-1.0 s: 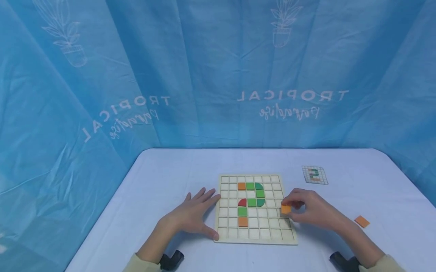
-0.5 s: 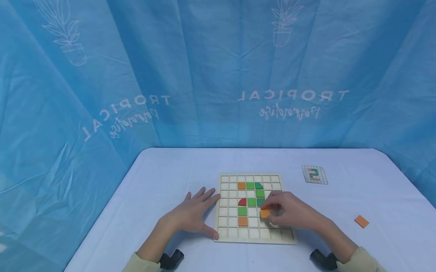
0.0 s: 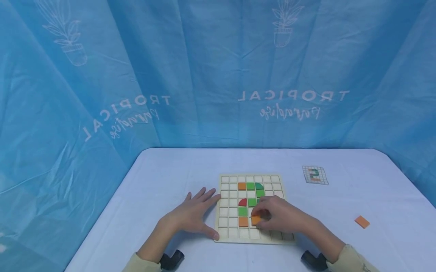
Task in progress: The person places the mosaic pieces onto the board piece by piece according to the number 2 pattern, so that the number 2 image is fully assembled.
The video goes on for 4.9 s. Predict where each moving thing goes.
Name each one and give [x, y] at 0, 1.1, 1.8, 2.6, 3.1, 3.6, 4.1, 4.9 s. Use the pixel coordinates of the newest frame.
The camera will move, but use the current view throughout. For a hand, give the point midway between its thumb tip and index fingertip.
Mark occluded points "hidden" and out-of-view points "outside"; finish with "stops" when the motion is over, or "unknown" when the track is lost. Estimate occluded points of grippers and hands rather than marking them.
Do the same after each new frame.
right hand: [248, 220] [247, 222] [263, 212] [298, 208] [321, 208] [341, 209] [350, 215] [351, 219]

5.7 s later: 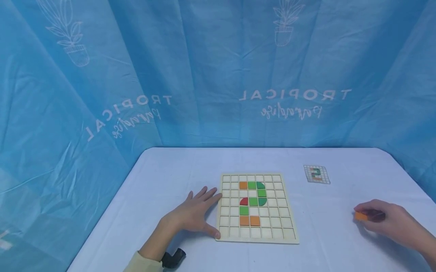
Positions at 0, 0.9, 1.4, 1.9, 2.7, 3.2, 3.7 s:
orange square mosaic tile: [361, 216] [331, 205] [308, 206] [285, 211] [267, 219] stops
right hand: [351, 216] [320, 205] [300, 206] [278, 211] [257, 220] stops

